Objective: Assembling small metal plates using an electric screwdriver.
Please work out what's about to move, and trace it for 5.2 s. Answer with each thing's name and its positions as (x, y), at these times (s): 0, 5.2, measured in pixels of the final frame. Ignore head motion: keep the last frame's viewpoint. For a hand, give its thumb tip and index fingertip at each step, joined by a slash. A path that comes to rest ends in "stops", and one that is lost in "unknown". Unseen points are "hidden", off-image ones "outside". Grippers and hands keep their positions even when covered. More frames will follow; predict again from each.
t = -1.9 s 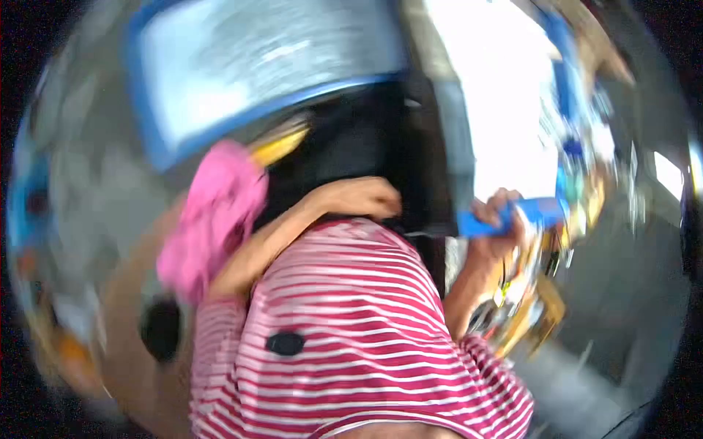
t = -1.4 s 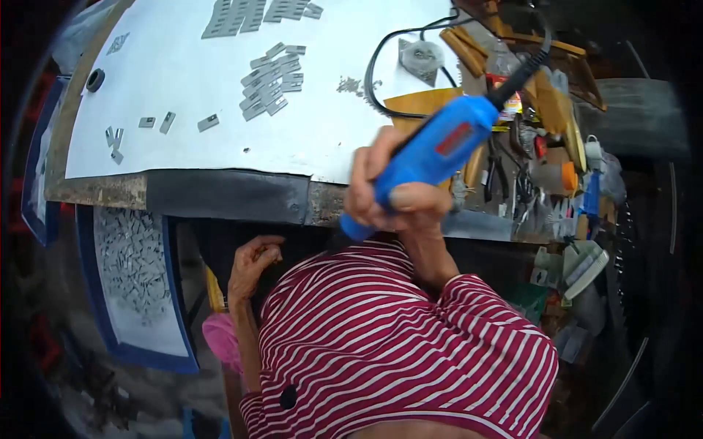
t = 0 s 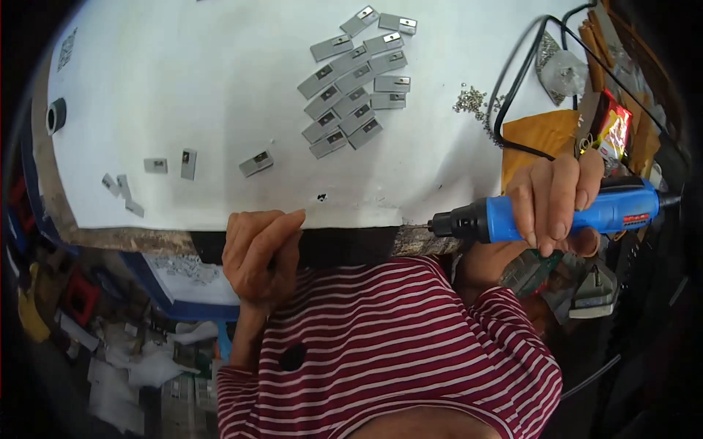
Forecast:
blue electric screwdriver: (555, 212) (540, 213)
right hand: (590, 251)/(589, 204) (555, 222)/(546, 187)

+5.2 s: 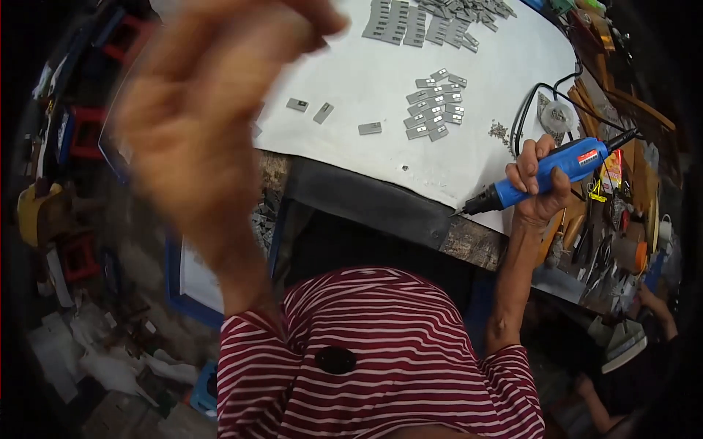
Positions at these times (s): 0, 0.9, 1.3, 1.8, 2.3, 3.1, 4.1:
blue electric screwdriver: (546, 173) (541, 175) (540, 173) (543, 171) (556, 176) (601, 158) (595, 163)
right hand: (557, 174)/(543, 154) (559, 172)/(547, 154) (559, 170)/(547, 151) (561, 172)/(547, 150) (574, 174)/(563, 153) (605, 153)/(606, 138) (594, 152)/(600, 145)

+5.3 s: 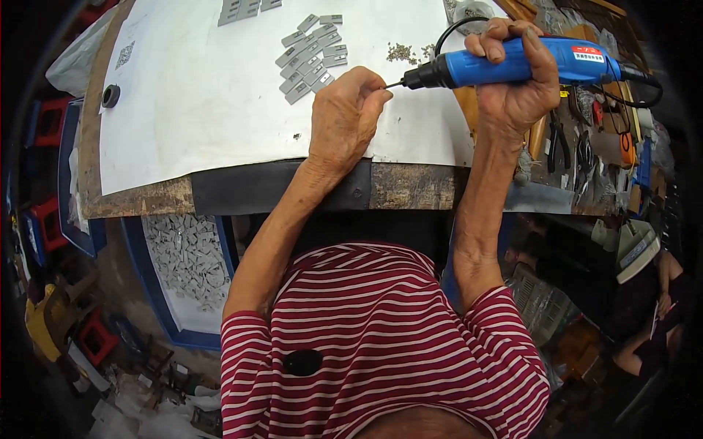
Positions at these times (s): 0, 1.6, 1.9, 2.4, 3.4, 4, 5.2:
blue electric screwdriver: (516, 61) (515, 63) (512, 67) (515, 66) (505, 62) (507, 65) (473, 57)
small gray metal plate: (297, 92) (297, 92) (297, 92) (297, 92) (302, 89) (304, 93) (335, 109)
left hand: (386, 95)/(378, 93) (389, 98)/(383, 96) (388, 98)/(384, 97) (390, 99)/(385, 91) (296, 99)/(291, 86) (297, 103)/(296, 91) (332, 112)/(328, 104)
right hand: (538, 48)/(523, 28) (533, 50)/(520, 29) (533, 61)/(518, 33) (537, 57)/(523, 33) (531, 46)/(522, 29) (529, 49)/(521, 30) (491, 37)/(474, 15)

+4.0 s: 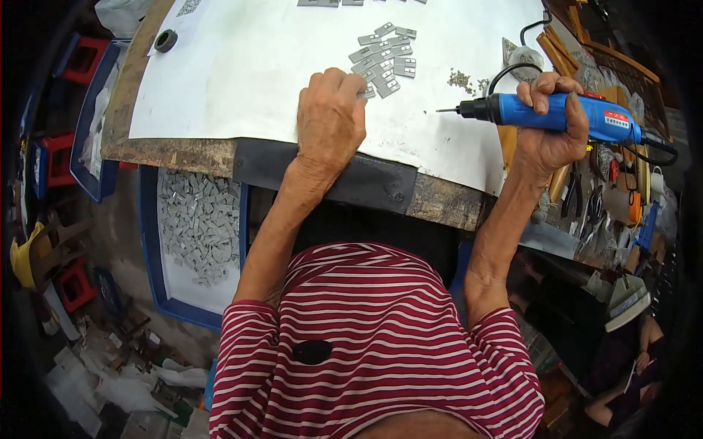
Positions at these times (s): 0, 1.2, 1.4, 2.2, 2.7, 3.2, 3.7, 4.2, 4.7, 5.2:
blue electric screwdriver: (552, 113) (532, 101) (521, 92) (485, 77) (479, 72) (477, 68) (473, 65) (455, 61) (516, 85) (520, 83)
small gray metal plate: (368, 92) (393, 115) (394, 115) (395, 116) (396, 116) (396, 116) (397, 116) (394, 116) hidden hidden
left hand: (358, 99)/(361, 89) (389, 117)/(387, 108) (389, 116)/(387, 108) (393, 113)/(388, 105) (392, 113)/(388, 105) (391, 114)/(388, 105) (388, 114)/(388, 104) (385, 110)/(386, 105) (391, 116)/(384, 109) (355, 108)/(364, 90)
right hand: (573, 104)/(570, 87) (550, 89)/(541, 68) (532, 74)/(519, 52) (450, 44)/(463, 29) (445, 41)/(456, 23) (441, 41)/(453, 23) (387, 60)/(418, 40) (365, 67)/(403, 38) (475, 88)/(492, 61) (494, 86)/(499, 68)

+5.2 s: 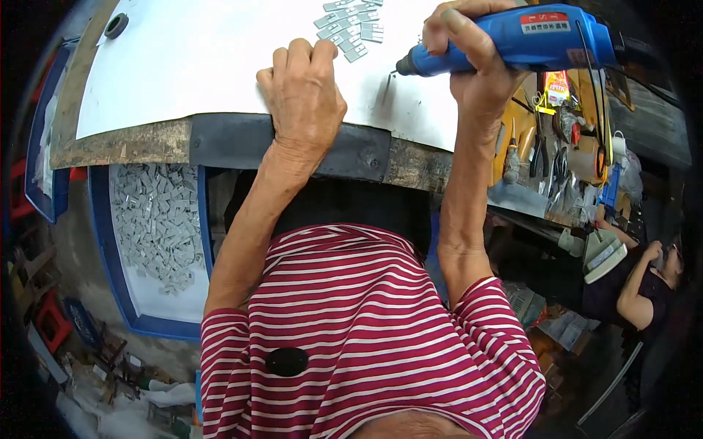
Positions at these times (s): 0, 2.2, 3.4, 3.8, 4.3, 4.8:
blue electric screwdriver: (507, 42) (504, 67) (507, 73) (513, 75) (520, 81) (525, 89)
left hand: (321, 76)/(331, 57) (364, 80)/(355, 70) (360, 82)/(359, 73) (342, 80)/(344, 63) (311, 63)/(314, 52) (352, 65)/(359, 53)
right hand: (482, 43)/(485, 28) (515, 50)/(509, 27) (507, 58)/(502, 37) (520, 58)/(514, 38) (517, 63)/(524, 45) (521, 69)/(530, 52)

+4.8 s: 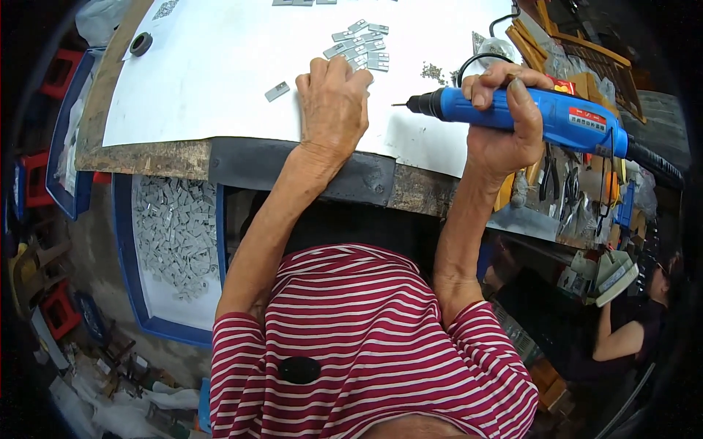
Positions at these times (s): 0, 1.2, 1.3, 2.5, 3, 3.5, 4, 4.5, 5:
blue electric screwdriver: (518, 112) (504, 78) (499, 70) (457, 41) (444, 38) (449, 37) (474, 63) (507, 96) (517, 105)
small gray metal plate: (367, 82) (374, 103) (373, 103) (377, 106) (374, 105) (374, 104) (374, 116) (377, 105) (376, 103)
left hand: (361, 94)/(367, 82) (366, 106)/(365, 97) (365, 105)/(368, 96) (368, 105)/(369, 97) (366, 107)/(367, 98) (364, 104)/(363, 100) (356, 95)/(367, 90) (378, 114)/(378, 99) (380, 113)/(375, 99)
right hand: (514, 92)/(522, 74) (485, 56)/(477, 41) (471, 50)/(462, 40) (406, 32)/(406, 18) (386, 22)/(412, 10) (381, 46)/(383, 37) (432, 65)/(424, 37) (506, 82)/(502, 53) (528, 94)/(532, 65)

